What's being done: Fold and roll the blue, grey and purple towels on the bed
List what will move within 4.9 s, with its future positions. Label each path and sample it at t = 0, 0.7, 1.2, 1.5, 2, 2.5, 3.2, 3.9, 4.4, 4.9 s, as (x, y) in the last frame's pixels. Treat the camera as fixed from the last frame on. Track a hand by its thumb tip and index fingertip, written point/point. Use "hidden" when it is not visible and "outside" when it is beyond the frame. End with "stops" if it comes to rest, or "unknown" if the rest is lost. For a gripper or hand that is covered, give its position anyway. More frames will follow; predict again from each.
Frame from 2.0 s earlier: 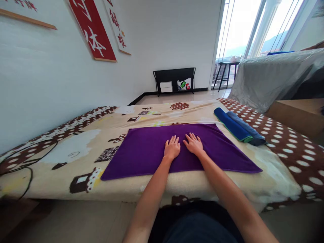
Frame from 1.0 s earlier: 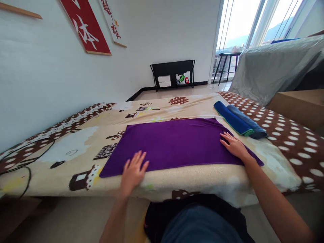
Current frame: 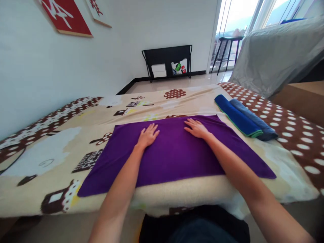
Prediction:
left hand: (158, 132)/(157, 126) (129, 129)/(127, 125) (128, 128)/(124, 125) (126, 125)/(120, 125) (166, 126)/(166, 120) (125, 129)/(121, 126) (149, 132)/(147, 127) (98, 183)/(98, 171) (89, 206)/(74, 195) unknown
right hand: (186, 129)/(185, 123) (214, 116)/(215, 116) (216, 113)/(217, 113) (217, 112)/(217, 110) (169, 125)/(166, 120) (207, 119)/(209, 115) (196, 126)/(197, 121) (246, 163)/(242, 149) (266, 182)/(264, 166) (268, 176)/(263, 166)

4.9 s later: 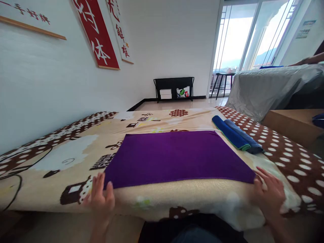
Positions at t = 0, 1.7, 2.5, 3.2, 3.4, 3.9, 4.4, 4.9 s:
purple towel: (176, 156) (188, 146) (176, 115) (176, 122) (176, 117) (177, 108) (176, 121) (182, 137)
right hand: (254, 179)/(250, 171) (230, 115)/(232, 108) (219, 81)/(221, 78) (221, 86)/(221, 87) (225, 82)/(225, 83) (235, 65)/(239, 69) (215, 90)/(215, 91) (223, 136)/(224, 137)

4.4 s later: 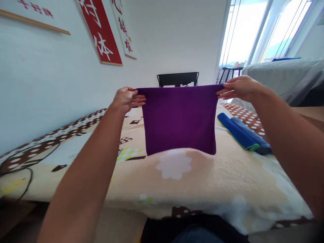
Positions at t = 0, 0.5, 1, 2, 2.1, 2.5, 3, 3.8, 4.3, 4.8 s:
purple towel: (180, 119) (186, 135) (188, 152) (190, 156) stops
left hand: (142, 88)/(135, 88) (148, 146)/(148, 145) (147, 179)/(150, 178) (172, 164)/(176, 154) (179, 163)/(184, 152) (188, 170)/(186, 159) (163, 189)/(161, 173) (180, 138)/(178, 133) (181, 136)/(180, 131) (169, 135)/(166, 131)
right hand: (223, 85)/(224, 85) (231, 136)/(232, 136) (238, 176)/(235, 175) (203, 161)/(200, 158) (194, 160)/(190, 153) (192, 170)/(191, 159) (213, 182)/(215, 169) (191, 138)/(192, 133) (188, 137)/(189, 131) (203, 133)/(206, 130)

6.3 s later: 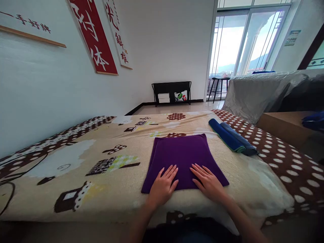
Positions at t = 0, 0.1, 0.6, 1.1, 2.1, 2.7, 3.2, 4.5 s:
left hand: (177, 182)/(180, 169) (171, 190)/(173, 173) (144, 191)/(151, 182) (135, 198)/(147, 193) (144, 190)/(143, 190) (143, 188)/(147, 189) (149, 186)/(148, 187) (195, 201)/(197, 183)
right hand: (194, 181)/(189, 169) (203, 186)/(198, 172) (223, 187)/(216, 178) (232, 191)/(225, 186) (227, 181)/(226, 179) (225, 179)/(227, 174) (228, 187)/(225, 182) (212, 192)/(209, 179)

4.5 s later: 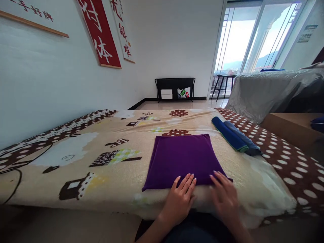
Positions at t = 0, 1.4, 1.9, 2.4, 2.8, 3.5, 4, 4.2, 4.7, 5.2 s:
left hand: (195, 197)/(198, 180) (144, 188)/(149, 181) (138, 189)/(145, 186) (145, 178)/(147, 178) (179, 180)/(183, 174) (176, 176)/(174, 177) (182, 183)/(185, 175) (176, 183)/(177, 172) (185, 185)/(189, 174) (160, 174)/(163, 168)
right hand: (213, 189)/(211, 176) (227, 188)/(223, 180) (235, 188)/(230, 183) (227, 178)/(227, 177) (195, 182)/(189, 177) (196, 178)/(195, 176) (194, 185)/(187, 177) (196, 184)/(194, 172) (190, 182)/(185, 175) (209, 174)/(207, 166)

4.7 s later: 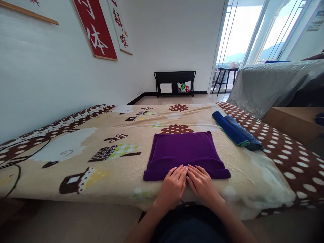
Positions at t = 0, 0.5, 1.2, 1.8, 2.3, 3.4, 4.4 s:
left hand: (184, 179)/(188, 169) (160, 169)/(163, 163) (159, 167)/(160, 158) (181, 164)/(182, 156) (160, 161)/(162, 155) (146, 178)/(149, 171) (146, 177)/(147, 171)
right hand: (190, 177)/(184, 169) (209, 169)/(207, 160) (214, 163)/(214, 155) (192, 161)/(191, 154) (208, 157)/(209, 151) (226, 177)/(221, 170) (226, 176)/(223, 169)

